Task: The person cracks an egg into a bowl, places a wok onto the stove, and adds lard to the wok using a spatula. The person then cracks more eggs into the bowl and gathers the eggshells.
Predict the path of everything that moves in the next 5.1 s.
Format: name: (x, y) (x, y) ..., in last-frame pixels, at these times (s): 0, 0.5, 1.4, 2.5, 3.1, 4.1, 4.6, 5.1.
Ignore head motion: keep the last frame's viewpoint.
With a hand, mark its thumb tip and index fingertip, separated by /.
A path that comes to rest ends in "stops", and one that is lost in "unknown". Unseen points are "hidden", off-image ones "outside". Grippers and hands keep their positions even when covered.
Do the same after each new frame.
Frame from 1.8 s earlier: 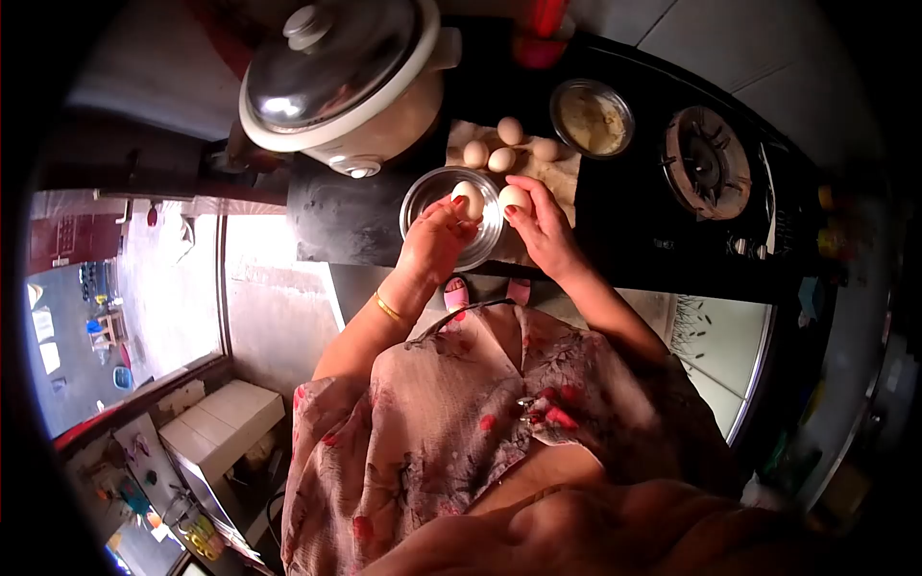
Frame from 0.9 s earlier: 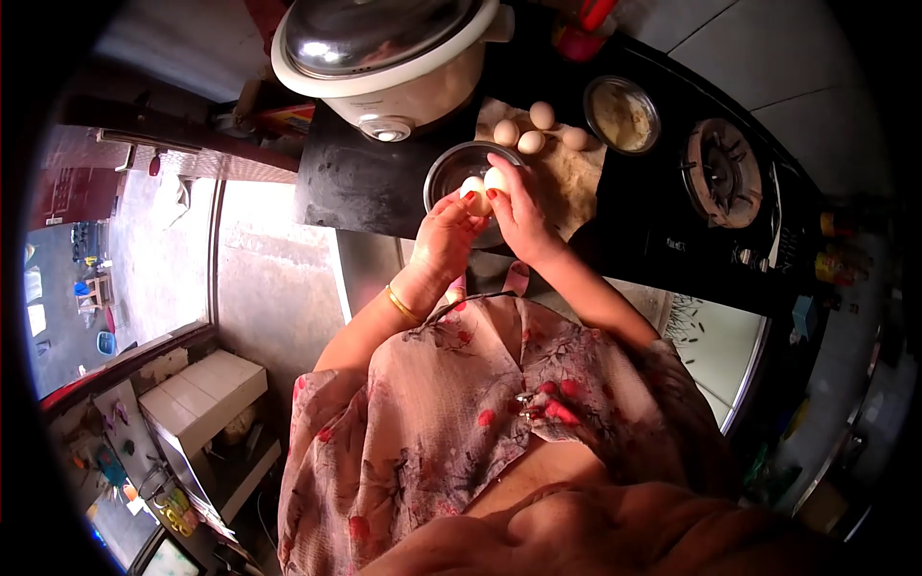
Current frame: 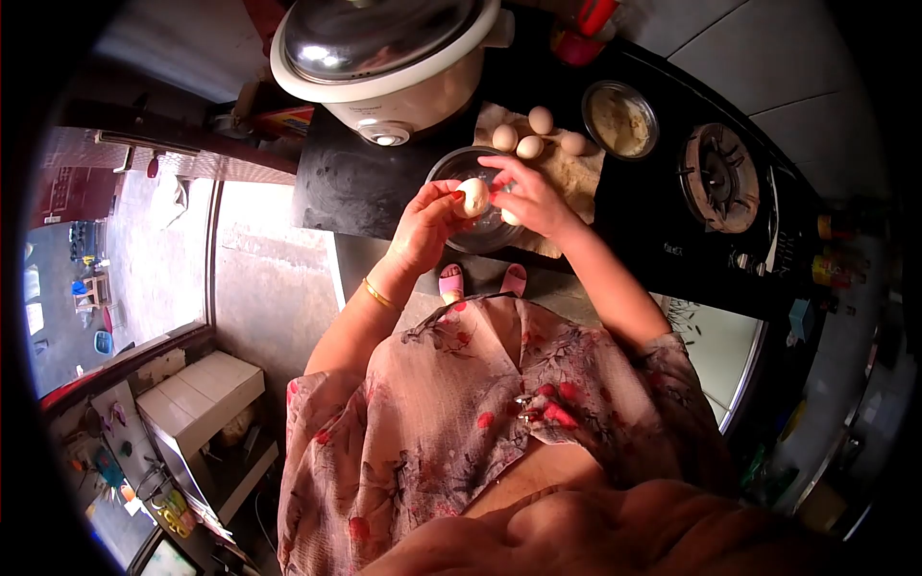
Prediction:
pale egg (later eggshell): (473, 197) (472, 197) (470, 194) hidden (565, 186) (562, 210) stops
pale egg: (510, 215) hidden hidden hidden hidden (606, 203) (589, 169) (573, 170)
left hand: (452, 194)/(463, 186) (464, 215)/(462, 187) (466, 214)/(462, 179) (460, 209)/(467, 179) (570, 189)/(573, 165) (563, 159)/(556, 129) (548, 177)/(550, 161) (562, 192)/(555, 163)
right hand: (493, 194)/(482, 174) (477, 208)/(478, 189) (473, 205)/(472, 183) (512, 209)/(501, 185) (567, 194)/(571, 178) (626, 191)/(608, 182) (587, 173)/(596, 151) (582, 182)/(590, 151)

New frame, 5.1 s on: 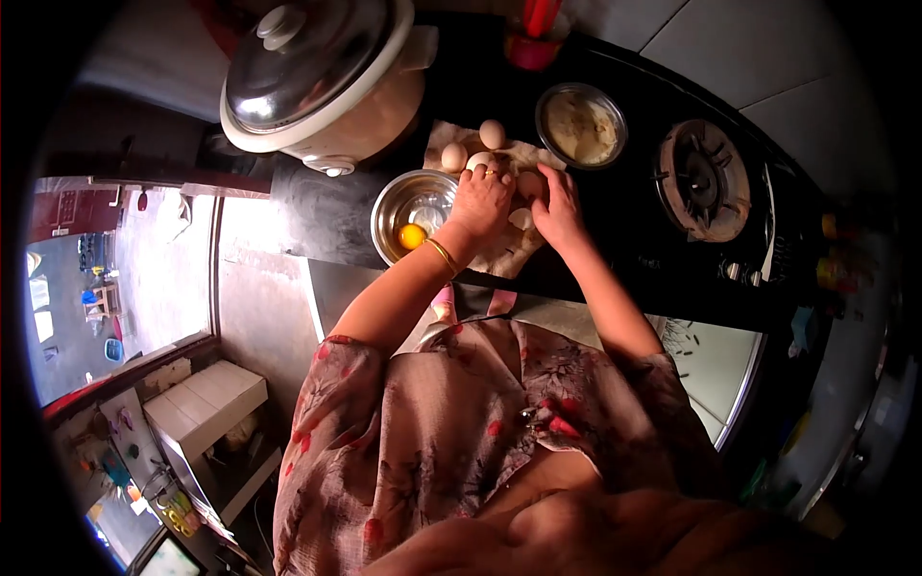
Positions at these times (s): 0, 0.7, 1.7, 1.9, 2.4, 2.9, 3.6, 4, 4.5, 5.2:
pale egg: (530, 184) (508, 199) stops
black wok: hidden hidden (299, 201) (303, 201) (293, 202) (280, 202) (245, 270) (182, 381) (135, 478) (263, 458)
left hand: (512, 210)/(503, 180) (314, 244)/(299, 220) (293, 188)/(299, 186) (303, 181)/(310, 178) (295, 185)/(304, 180) (281, 185)/(289, 182) (222, 276)/(224, 281) (144, 375)/(149, 382) unknown
right hand: (535, 198)/(542, 164) (420, 218)/(406, 181) (256, 265)/(244, 231) (257, 264)/(247, 231) (238, 270)/(230, 238) (225, 271)/(221, 239) (219, 273)/(212, 240) (208, 273)/(204, 247) (225, 346)/(237, 343) (431, 336)/(416, 336)

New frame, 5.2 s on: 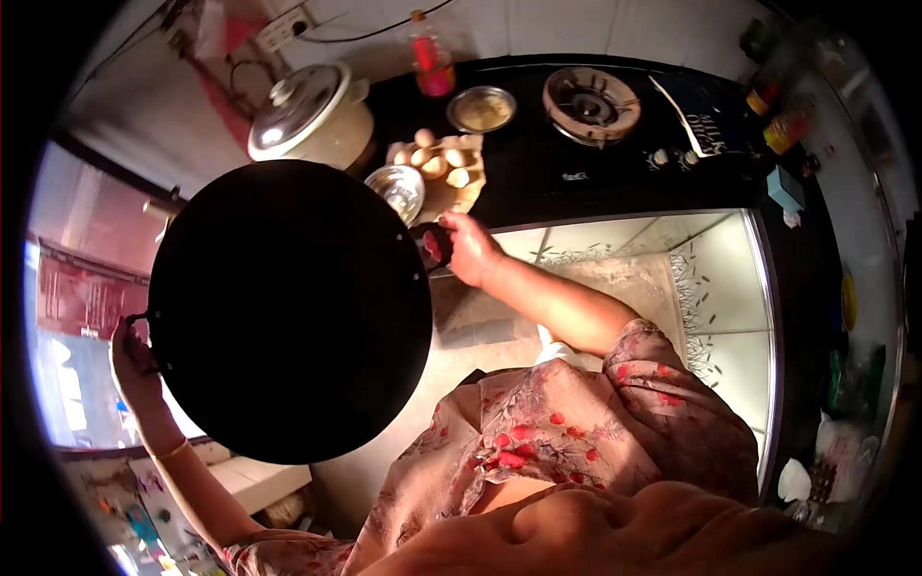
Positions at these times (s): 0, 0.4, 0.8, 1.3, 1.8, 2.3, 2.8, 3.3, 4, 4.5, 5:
black wok: (290, 311) (486, 128) (585, 81) (591, 94) (587, 92) (592, 70) stops
pale green patterned cabinet door: hidden hidden hidden hidden hidden hidden hidden (763, 263) (767, 262) (768, 280) (769, 283)
left hand: (119, 320)/(125, 340) (245, 100)/(245, 118) (432, 50)/(433, 54) (444, 68)/(450, 70) (441, 64)/(453, 67) (484, 11)/(485, 9) (765, 191)/(766, 202) (759, 240)/(764, 241) (751, 253)/(754, 250) (754, 259)/(747, 267) (753, 276)/(755, 273)
right hand: (446, 212)/(436, 222) (638, 72)/(627, 78) (690, 43)/(681, 50) (689, 49)/(682, 56) (692, 53)/(684, 56) (734, 155)/(727, 150) (784, 280)/(781, 284) (801, 303)/(802, 282) (768, 273)/(768, 257) (757, 282)/(756, 269) (762, 281)/(755, 272)

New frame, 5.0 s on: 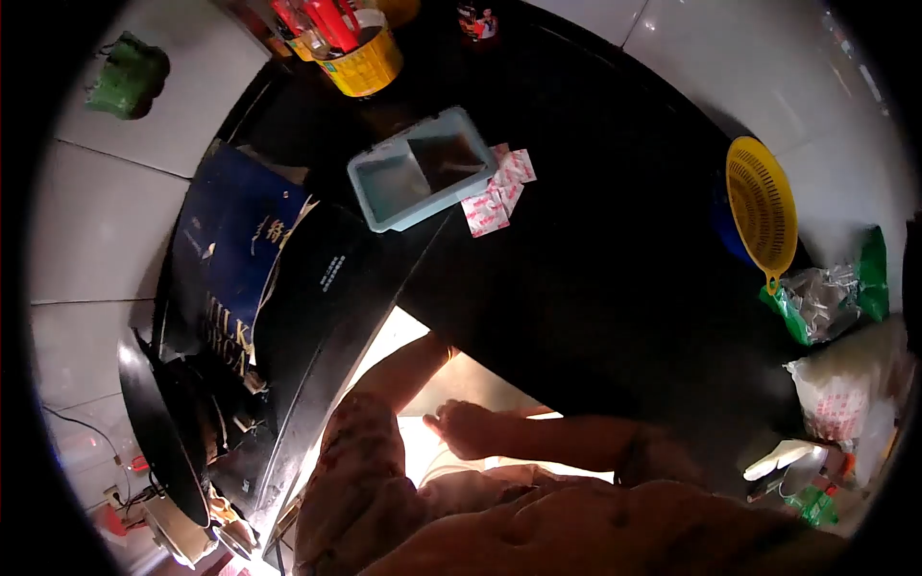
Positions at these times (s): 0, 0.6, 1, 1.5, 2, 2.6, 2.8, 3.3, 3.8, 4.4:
pale green patterned cabinet door: (483, 395) (475, 400) (483, 404) (485, 406) (486, 398) (487, 398) (485, 400) (485, 393) (417, 388) (391, 447)
left hand: (497, 316)/(499, 304) (504, 308)/(505, 296) (507, 308)/(507, 297) (509, 309)/(509, 296) (509, 311)/(509, 298) (511, 311)/(511, 297) (511, 311)/(512, 297) (491, 334)/(495, 314) (370, 499)/(357, 484) (375, 555)/(369, 546)
right hand: (450, 436)/(435, 425) (433, 438)/(441, 432) (437, 438)/(444, 432) (443, 442)/(450, 437) (478, 453)/(481, 445) (476, 454)/(481, 444) (458, 448)/(461, 439) (457, 440)/(450, 427) (442, 410)/(438, 395) (371, 467)/(376, 453)

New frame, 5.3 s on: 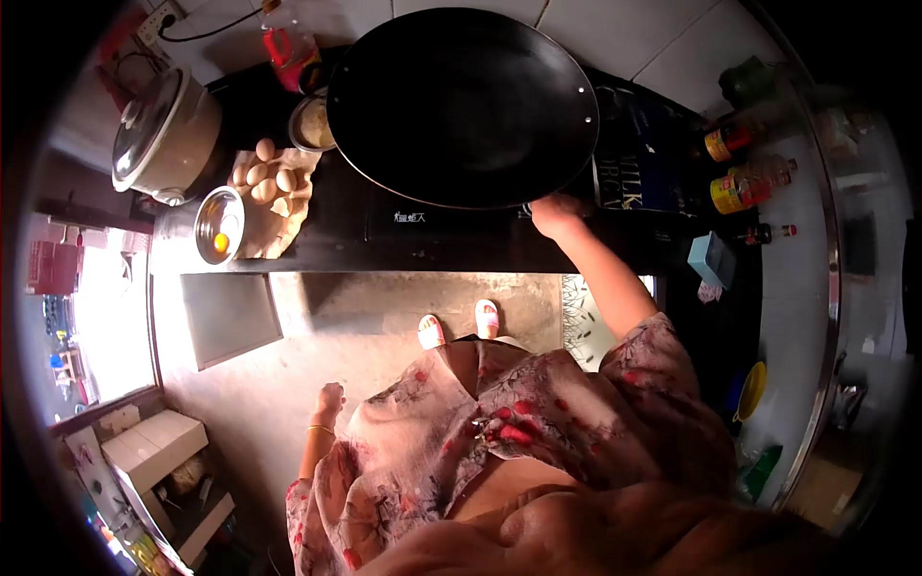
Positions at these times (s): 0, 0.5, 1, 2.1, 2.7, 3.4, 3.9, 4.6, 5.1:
left hand: (338, 399)/(339, 395) (377, 393)/(382, 395) (398, 416)/(395, 415) (417, 446)/(413, 441) (375, 527)/(379, 523) (365, 562)/(368, 559) outside/(351, 573) outside outside
right hand: (538, 202)/(542, 204) (537, 202)/(529, 191) (538, 202)/(537, 198) (532, 208)/(542, 200) (403, 369)/(414, 353) (275, 397)/(277, 394) (222, 539)/(223, 534) (193, 568)/(193, 565) (188, 562)/(190, 562)

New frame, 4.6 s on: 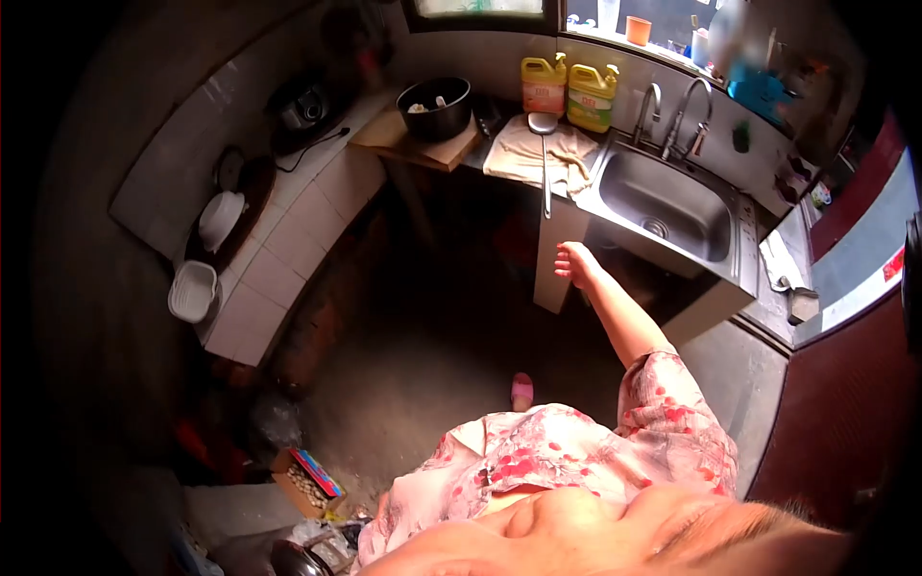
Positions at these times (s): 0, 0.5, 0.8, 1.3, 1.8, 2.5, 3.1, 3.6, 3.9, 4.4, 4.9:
long metal spatula: (545, 161) (545, 157) (559, 180) (607, 211) (775, 457) outside hidden hidden hidden hidden hidden
left hand: (407, 471)/(410, 470) (398, 410)/(401, 414) (389, 366)/(389, 369) (395, 336)/(393, 338) (512, 341)/(510, 344) (685, 469)/(681, 470) outside unknown
right hand: (557, 246)/(558, 250) (541, 197)/(540, 204) (569, 240)/(572, 247) (609, 316)/(618, 309) (689, 536)/(699, 537) outside unknown

